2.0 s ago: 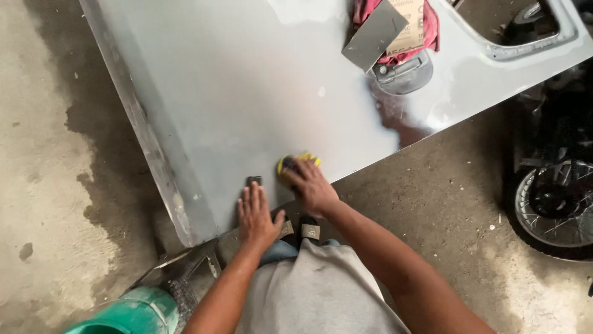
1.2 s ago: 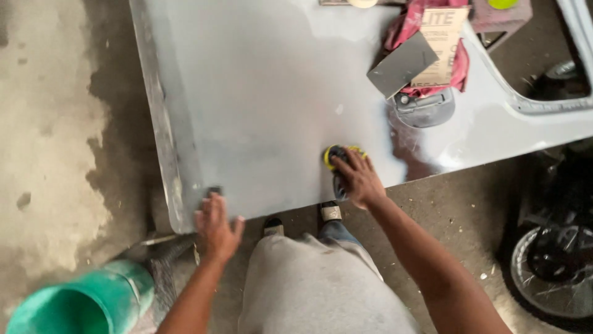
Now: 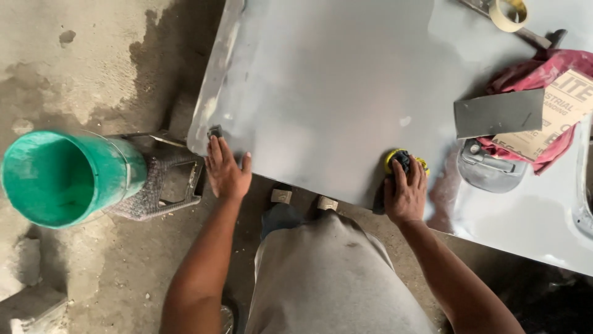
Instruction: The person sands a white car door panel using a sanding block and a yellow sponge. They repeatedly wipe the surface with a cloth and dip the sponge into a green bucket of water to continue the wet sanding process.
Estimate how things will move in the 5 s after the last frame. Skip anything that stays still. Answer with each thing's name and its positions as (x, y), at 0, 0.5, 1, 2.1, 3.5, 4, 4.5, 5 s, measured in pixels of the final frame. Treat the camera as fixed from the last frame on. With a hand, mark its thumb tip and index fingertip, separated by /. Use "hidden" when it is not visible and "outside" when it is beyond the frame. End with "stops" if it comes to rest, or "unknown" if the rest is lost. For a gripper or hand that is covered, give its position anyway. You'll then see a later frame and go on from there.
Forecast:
small dark sanding block: (215, 134) (209, 114) (230, 93) (219, 134) (223, 117) (224, 113) (235, 75) (239, 55)
yellow and dark grey sponge cloth: (403, 166) (401, 166) (387, 170) (383, 167) (325, 137) stops
left hand: (253, 157)/(225, 137) (241, 140)/(217, 114) (256, 122)/(233, 91) (241, 171)/(221, 138) (228, 156)/(225, 122) (233, 154)/(227, 118) (249, 112)/(238, 77) (256, 96)/(245, 60)
right hand: (387, 182)/(395, 160) (384, 174)/(398, 157) (368, 181)/(386, 163) (365, 179)/(377, 161) (304, 153)/(317, 131) stops

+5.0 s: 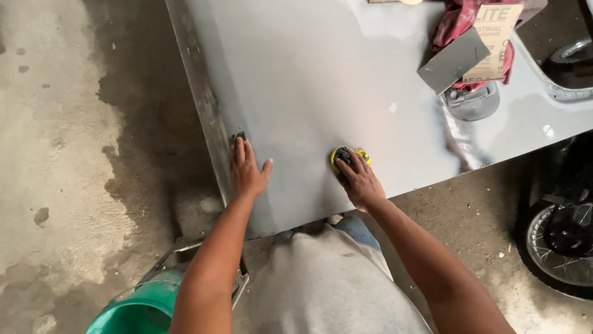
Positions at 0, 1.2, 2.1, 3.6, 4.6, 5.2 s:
small dark sanding block: (238, 139) (251, 159) (405, 151) (338, 172) (408, 137) (351, 167)
yellow and dark grey sponge cloth: (347, 161) (348, 160) (461, 137) (466, 138) (437, 131) (389, 69)
left hand: (271, 161)/(244, 140) (280, 183)/(256, 162) (427, 183)/(410, 155) (367, 186)/(337, 171) (411, 174)/(406, 141) (383, 187)/(358, 171)
right hand: (339, 181)/(337, 159) (340, 180)/(337, 159) (454, 159)/(454, 135) (456, 158)/(458, 136) (424, 147)/(429, 126) (386, 83)/(380, 68)

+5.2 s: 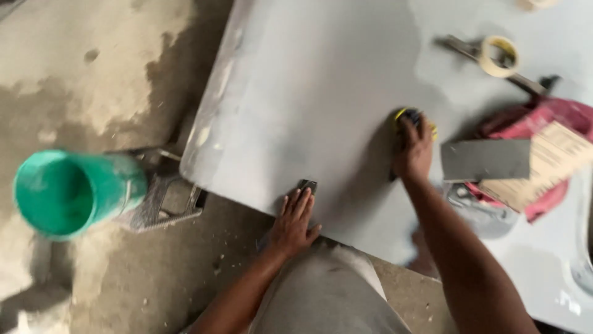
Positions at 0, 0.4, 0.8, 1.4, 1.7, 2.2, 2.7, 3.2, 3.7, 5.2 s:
small dark sanding block: (307, 187) (236, 179) (220, 158) (197, 167) (204, 168) (202, 165) (207, 148) (200, 170) (307, 209) (267, 163)
yellow and dark grey sponge cloth: (411, 125) (281, 147) (375, 122) (210, 137) (252, 88) (216, 124) (383, 206) (261, 193) (436, 257) (411, 237)
left hand: (320, 225)/(310, 195) (264, 198)/(240, 182) (245, 188)/(224, 164) (209, 202)/(199, 170) (213, 205)/(205, 174) (212, 205)/(202, 173) (217, 183)/(207, 151) (216, 201)/(202, 175) (306, 248)/(307, 216) (296, 193)/(270, 161)
right hand: (400, 137)/(404, 118) (276, 169)/(267, 149) (363, 136)/(372, 116) (197, 141)/(189, 141) (245, 93)/(240, 85) (198, 131)/(199, 128) (361, 207)/(376, 192) (257, 213)/(251, 196) (418, 262)/(435, 250) (392, 242)/(408, 229)

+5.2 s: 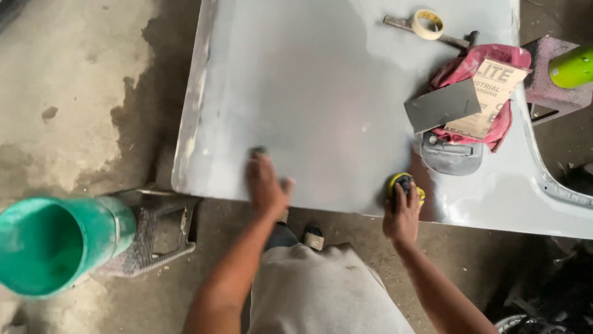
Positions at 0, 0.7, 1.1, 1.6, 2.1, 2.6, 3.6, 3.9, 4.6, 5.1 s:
small dark sanding block: (258, 154) (334, 147) (297, 118) (405, 185) (438, 183) (469, 182) (565, 213) (532, 187) (557, 203) (555, 223)
yellow and dark grey sponge cloth: (403, 189) (385, 176) (420, 193) (432, 184) (345, 180) (364, 177) (523, 194) (424, 190) (408, 195) (407, 197)
left hand: (291, 176)/(259, 153) (332, 189)/(335, 152) (311, 155)/(308, 127) (396, 198)/(397, 177) (346, 185)/(328, 165) (373, 193)/(369, 167) (528, 204)/(537, 186) (435, 201)/(430, 181) (420, 208)/(414, 190) (416, 213)/(414, 190)
right hand: (388, 200)/(398, 184) (370, 190)/(380, 173) (410, 202)/(423, 192) (431, 190)/(438, 179) (390, 204)/(403, 180) (456, 197)/(462, 184) (561, 236)/(566, 217) (515, 211)/(531, 190) (532, 223)/(556, 204) (525, 235)/(547, 220)

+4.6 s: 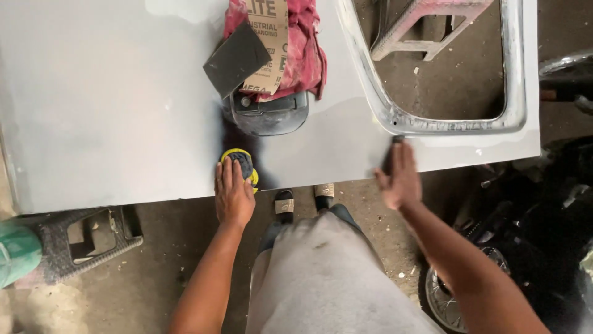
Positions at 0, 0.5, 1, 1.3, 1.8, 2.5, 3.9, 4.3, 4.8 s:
small dark sanding block: (398, 141) (396, 164) (327, 163) (366, 156) (412, 157) (454, 151) (331, 137) (353, 127) (225, 167)
yellow and dark grey sponge cloth: (239, 167) (240, 169) (241, 169) (243, 168) (245, 167) (255, 157) (229, 164) (199, 144) (194, 140)
left hand: (248, 180)/(235, 162) (246, 185)/(237, 162) (247, 185)/(239, 162) (249, 185)/(241, 161) (249, 183)/(244, 161) (274, 161)/(258, 143) (245, 168)/(227, 153) (213, 147)/(197, 131) (211, 141)/(194, 123)
right hand: (374, 169)/(400, 142) (367, 183)/(393, 162) (313, 193)/(326, 164) (333, 173)/(366, 155) (373, 172)/(403, 154) (414, 177)/(443, 153) (320, 175)/(332, 141) (347, 161)/(355, 134) (228, 207)/(227, 173)

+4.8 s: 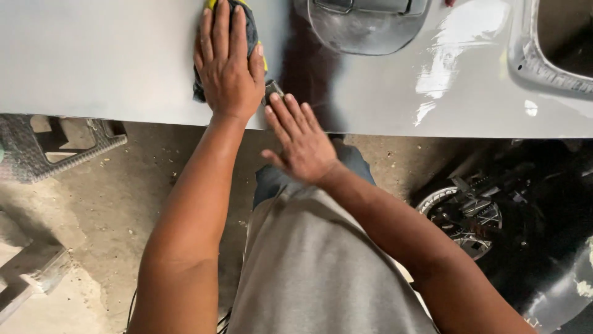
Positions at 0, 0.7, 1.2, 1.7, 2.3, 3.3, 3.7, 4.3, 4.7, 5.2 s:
small dark sanding block: (272, 91) (256, 72) outside (327, 35) (510, 97) (534, 115) (497, 101) outside outside outside
yellow and dark grey sponge cloth: (230, 37) (201, 54) outside outside (301, 48) (493, 80) (415, 59) (570, 113) (473, 105) (513, 103)
left hand: (259, 46)/(237, 8) (224, 65)/(205, 32) (146, 19)/outside outside (317, 76)/(324, 37) (492, 109)/(520, 81) (422, 84)/(431, 49) (574, 132)/outside (475, 114)/(482, 86) (521, 115)/(526, 84)
right hand: (271, 147)/(276, 101) (258, 133)/(261, 83) (199, 13)/outside (288, 81)/(326, 46) (461, 115)/(501, 103) (497, 136)/(527, 121) (456, 138)/(495, 109) outside outside outside

